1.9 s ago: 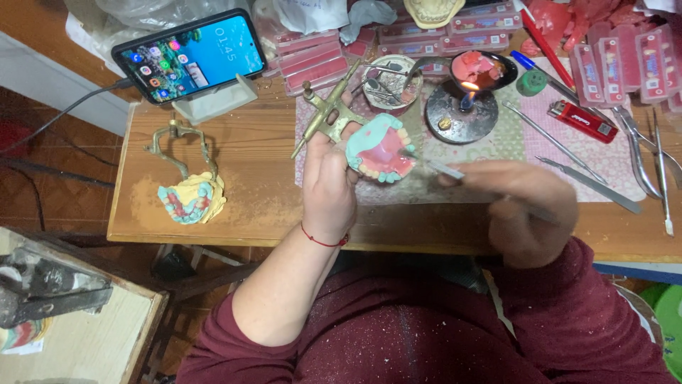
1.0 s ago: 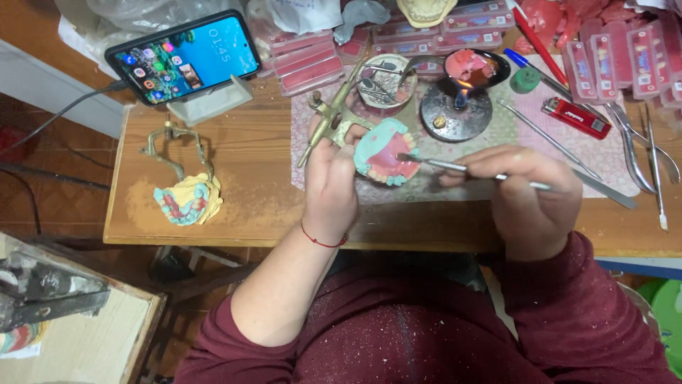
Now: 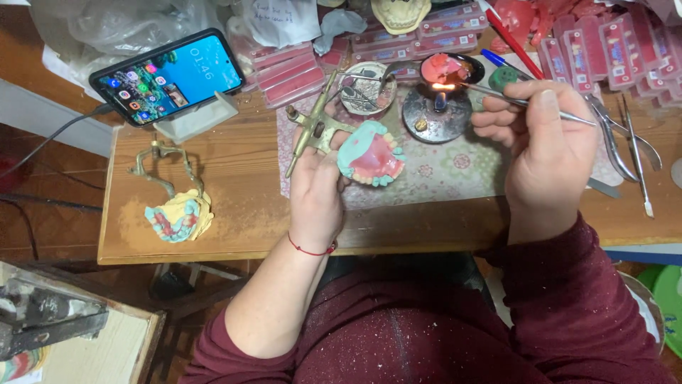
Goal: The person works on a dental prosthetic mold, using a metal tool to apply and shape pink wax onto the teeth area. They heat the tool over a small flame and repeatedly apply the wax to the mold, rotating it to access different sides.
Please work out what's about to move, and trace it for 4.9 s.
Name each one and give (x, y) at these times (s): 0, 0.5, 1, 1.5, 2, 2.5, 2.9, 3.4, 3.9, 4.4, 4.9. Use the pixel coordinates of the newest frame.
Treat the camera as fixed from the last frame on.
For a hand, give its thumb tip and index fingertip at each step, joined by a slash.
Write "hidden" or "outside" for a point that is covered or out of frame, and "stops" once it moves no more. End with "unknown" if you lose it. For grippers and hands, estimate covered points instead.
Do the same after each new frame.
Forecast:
metal wax spatula: (517, 102) (466, 170) (444, 180) (451, 175) (521, 99) (450, 171) (439, 184) (448, 183) (476, 159) (520, 99) (451, 170)
right hand: (552, 94)/(519, 97) (499, 162)/(468, 162) (454, 184)/(436, 178) (469, 180)/(447, 174) (556, 86)/(517, 94) (487, 174)/(456, 169) (450, 193)/(431, 182) (459, 191)/(441, 180) (497, 165)/(471, 160) (550, 92)/(517, 95) (472, 171)/(449, 165)

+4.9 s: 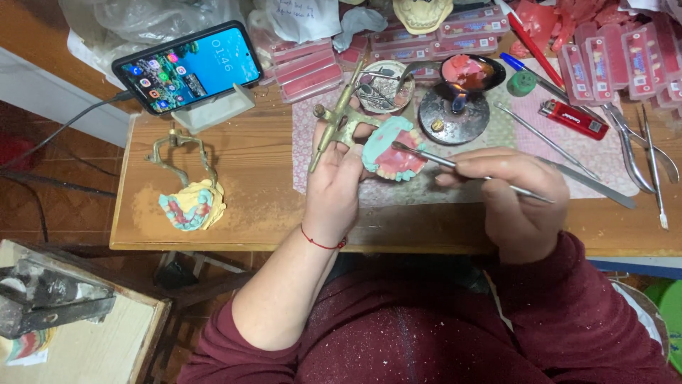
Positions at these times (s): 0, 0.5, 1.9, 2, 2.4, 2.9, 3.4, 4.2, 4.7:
metal wax spatula: (471, 172) (472, 173) (472, 181) (463, 189) (469, 187) (476, 189) (477, 192) (543, 104) (485, 170)
left hand: (360, 146)/(354, 104) (359, 148)/(352, 103) (356, 146)/(349, 102) (355, 145)/(348, 102) (356, 146)/(347, 100) (354, 144)/(344, 99) (351, 144)/(346, 103) (349, 142)/(337, 102) (349, 141)/(335, 97)
right hand: (493, 173)/(469, 167) (484, 180)/(462, 173) (508, 182)/(477, 179) (487, 196)/(461, 185) (486, 198)/(461, 188) (494, 197)/(470, 191) (490, 204)/(467, 196) (580, 100)/(543, 100) (528, 177)/(491, 173)

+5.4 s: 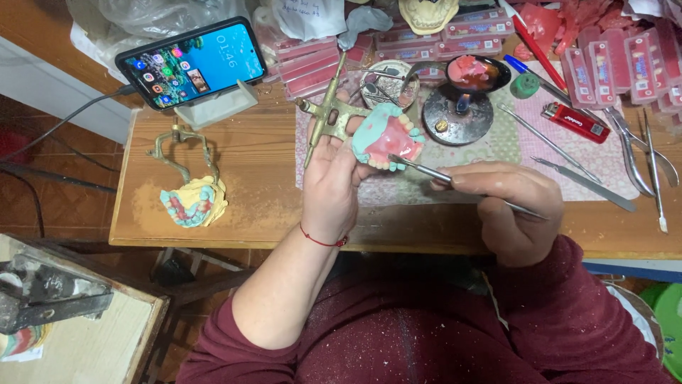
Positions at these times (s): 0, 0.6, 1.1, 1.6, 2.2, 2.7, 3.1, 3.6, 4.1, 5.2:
metal wax spatula: (467, 187) (464, 186) (469, 174) (467, 176) (546, 103) (465, 171) (457, 177) (464, 171) (430, 193) (443, 198)
right hand: (488, 195)/(462, 184) (475, 201)/(454, 182) (477, 188)/(459, 172) (479, 188)/(461, 174) (577, 96)/(542, 100) (496, 182)/(466, 167) (466, 187)/(448, 171) (472, 181)/(455, 169) (441, 221)/(431, 191) (454, 217)/(442, 200)

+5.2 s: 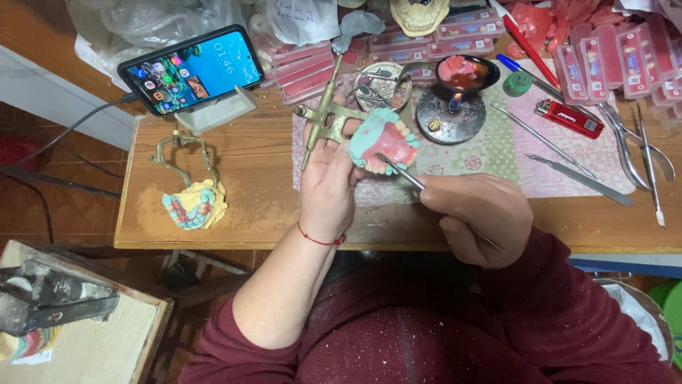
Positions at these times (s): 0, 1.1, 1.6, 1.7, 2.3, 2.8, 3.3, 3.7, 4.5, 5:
metal wax spatula: (435, 198) (530, 113) (446, 193) (441, 193) (449, 193) (462, 182) (471, 184) (477, 183) (597, 117) (528, 118)
right hand: (446, 216)/(434, 200) (550, 107)/(528, 106) (463, 202)/(441, 186) (451, 205)/(433, 189) (461, 208)/(445, 191) (472, 195)/(455, 181) (484, 195)/(464, 185) (495, 193)/(474, 182) (607, 117)/(588, 110) (552, 87)/(534, 110)

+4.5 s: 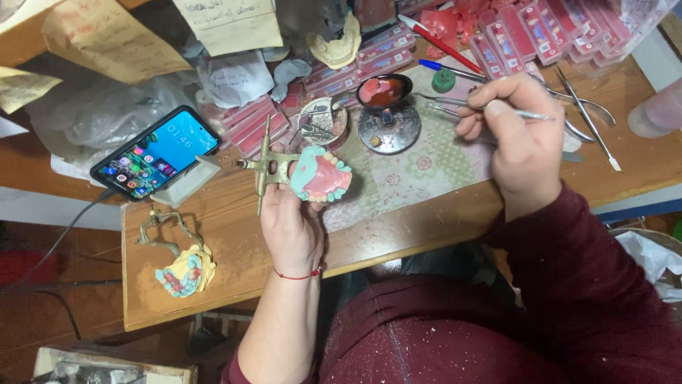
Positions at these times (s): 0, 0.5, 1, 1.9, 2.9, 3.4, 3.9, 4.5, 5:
teal upper denture model on brass hinge: (305, 173) (307, 172) (303, 171) (260, 187) (242, 212) (249, 214) (273, 263) (223, 348) (142, 312)
metal wax spatula: (482, 106) (438, 118) (468, 167) (451, 161) (470, 163) stops
round metal alcohol burner: (388, 126) (393, 128) (392, 149) (397, 154) stops
yellow lower denture model on brass frame: (183, 262) (183, 262) (183, 262) (183, 262) (183, 262) (183, 262) (183, 262) (183, 262) (170, 268)
left hand: (291, 181)/(284, 153) (291, 178)/(280, 145) (289, 177)/(280, 145) (248, 194)/(237, 167) (233, 218)/(236, 196) (238, 218)/(241, 200) (255, 237)/(268, 237) (214, 312)/(229, 310) (128, 302)/(143, 289)
right hand: (494, 102)/(477, 101) (452, 88)/(444, 110) (479, 142)/(472, 163) (461, 171)/(452, 168) (359, 262)/(386, 192) (644, 219)/(663, 251) (404, 244)/(404, 235) (243, 277)/(229, 250) (204, 293)/(204, 238)

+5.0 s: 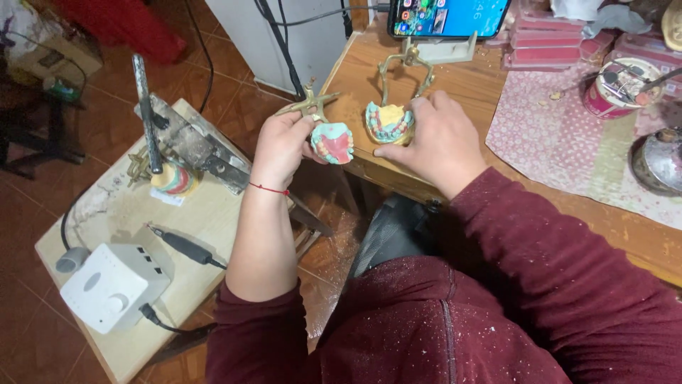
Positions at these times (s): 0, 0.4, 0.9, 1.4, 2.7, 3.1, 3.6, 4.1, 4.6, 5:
teal upper denture model on brass hinge: (327, 134) (356, 125) (374, 116) (366, 119) stops
yellow lower denture model on brass frame: (392, 113) (432, 114) (577, 148) (593, 163) (651, 129) (655, 104) (630, 115) (634, 117) (632, 120) (627, 119)
left hand: (312, 118)/(324, 117) (341, 105)/(344, 100) (361, 99)/(355, 104) (327, 97)/(332, 98) (598, 186)/(591, 103) (603, 163)/(594, 83) (584, 170)/(576, 100) (582, 175)/(585, 103) stops
right hand: (381, 157)/(415, 110) (421, 158)/(450, 111) (532, 176)/(595, 146) (542, 189)/(609, 157) outside outside outside outside outside outside

